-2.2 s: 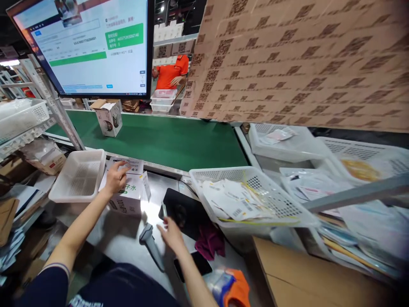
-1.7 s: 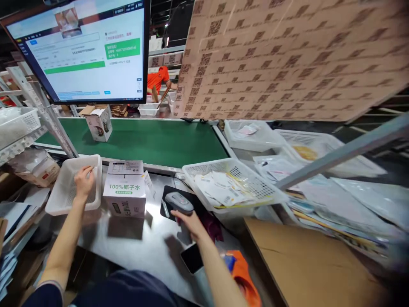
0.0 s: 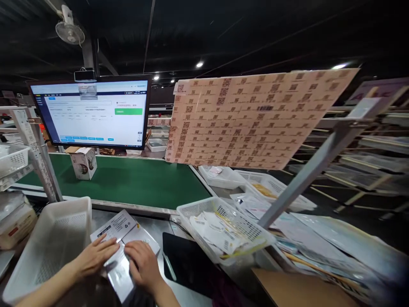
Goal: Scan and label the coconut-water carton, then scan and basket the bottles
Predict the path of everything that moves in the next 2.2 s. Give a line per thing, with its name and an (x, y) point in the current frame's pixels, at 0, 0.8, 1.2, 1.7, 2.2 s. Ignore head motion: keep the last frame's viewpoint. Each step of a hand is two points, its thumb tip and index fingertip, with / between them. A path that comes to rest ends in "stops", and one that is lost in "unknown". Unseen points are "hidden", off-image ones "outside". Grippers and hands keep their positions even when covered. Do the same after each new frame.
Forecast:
left hand: (109, 266)/(120, 247) (106, 258)/(122, 246) (99, 270)/(111, 229) (113, 233)/(111, 226) (111, 228)/(110, 226)
right hand: (130, 260)/(122, 252) (121, 268)/(115, 253) (109, 257)/(114, 246) (110, 247)/(116, 248) (106, 250)/(112, 251)

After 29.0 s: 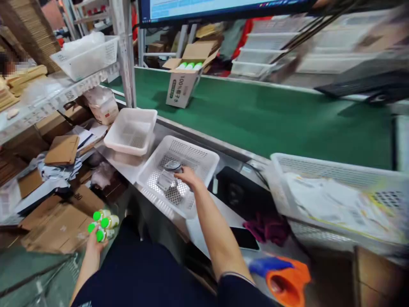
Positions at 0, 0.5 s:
gray handheld barcode scanner: (174, 169) (179, 178)
right hand: (177, 175)/(178, 175) (177, 185)/(178, 183)

